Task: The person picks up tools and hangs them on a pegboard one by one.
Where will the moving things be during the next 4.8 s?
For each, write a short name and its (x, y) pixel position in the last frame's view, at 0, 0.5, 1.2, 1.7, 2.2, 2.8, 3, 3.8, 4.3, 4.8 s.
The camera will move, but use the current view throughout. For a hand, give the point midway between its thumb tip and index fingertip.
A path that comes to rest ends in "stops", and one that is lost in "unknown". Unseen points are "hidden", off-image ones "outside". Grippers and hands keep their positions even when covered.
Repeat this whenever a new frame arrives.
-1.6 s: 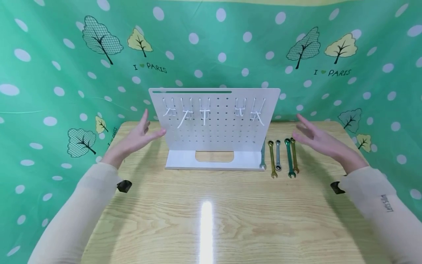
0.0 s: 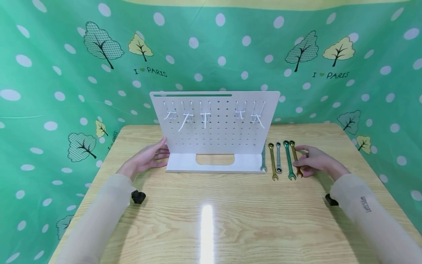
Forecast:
bronze-gold combination wrench: (296, 158) (296, 159) (297, 162) (281, 161) (269, 154) (270, 151) (269, 152) (265, 149) (262, 147) (258, 137)
right hand: (294, 156) (295, 157) (296, 163) (279, 162) (268, 160) (268, 157) (267, 158) (263, 155) (260, 151) (257, 142)

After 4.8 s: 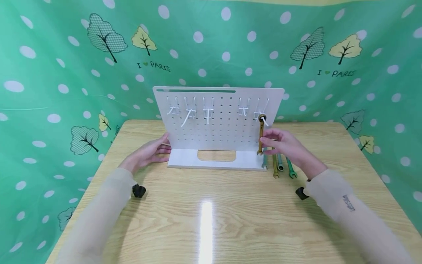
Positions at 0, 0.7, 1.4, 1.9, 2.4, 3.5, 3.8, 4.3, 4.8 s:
bronze-gold combination wrench: (261, 135) (258, 130) stops
right hand: (260, 140) (257, 133) (265, 137) (289, 131) (288, 148) (284, 152) (284, 152) (285, 153) (289, 149)

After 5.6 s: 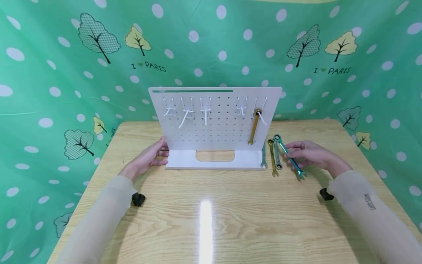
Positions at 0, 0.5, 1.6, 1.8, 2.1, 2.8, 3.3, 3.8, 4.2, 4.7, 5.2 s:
dark green combination wrench: (290, 157) (280, 157) (247, 150) (244, 146) (242, 142) (243, 138) (242, 132) (241, 129) stops
right hand: (286, 150) (276, 152) (246, 148) (243, 144) (240, 140) (242, 136) (241, 131) (240, 128) (239, 127) (247, 133) (273, 134)

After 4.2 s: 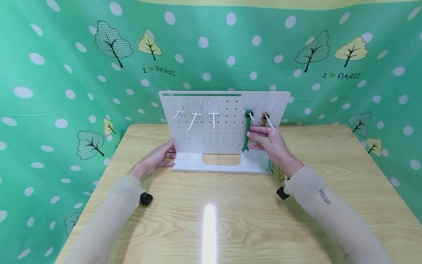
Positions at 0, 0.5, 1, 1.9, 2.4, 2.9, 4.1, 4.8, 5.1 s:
silver double-ring wrench: (285, 162) (285, 162) (285, 162) (284, 157) (286, 157) (288, 158) (286, 162) (260, 169) (249, 165)
right hand: (247, 131) (255, 136) (281, 138) (281, 151) (283, 151) (283, 154) (281, 155) (254, 167) (243, 163)

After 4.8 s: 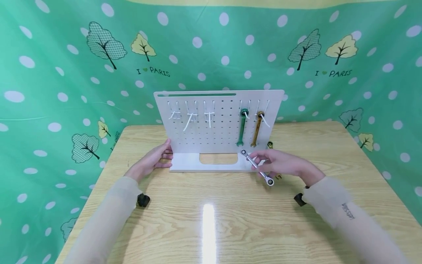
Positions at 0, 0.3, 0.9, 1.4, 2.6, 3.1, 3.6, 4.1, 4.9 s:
silver double-ring wrench: (256, 167) (246, 164) (220, 155) (217, 148) (213, 141) (211, 133) (210, 129) stops
right hand: (251, 165) (240, 162) (216, 154) (213, 147) (210, 152) (208, 146) (207, 142) (213, 147) (265, 149)

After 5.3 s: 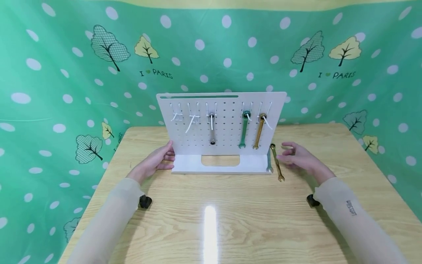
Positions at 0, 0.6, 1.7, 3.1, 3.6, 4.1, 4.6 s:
yellow-gold combination wrench: (277, 162) (278, 160) (277, 162) (259, 165) (225, 170) (198, 163) (195, 156)
right hand: (278, 151) (276, 155) (276, 158) (255, 166) (218, 174) (191, 169) (190, 160)

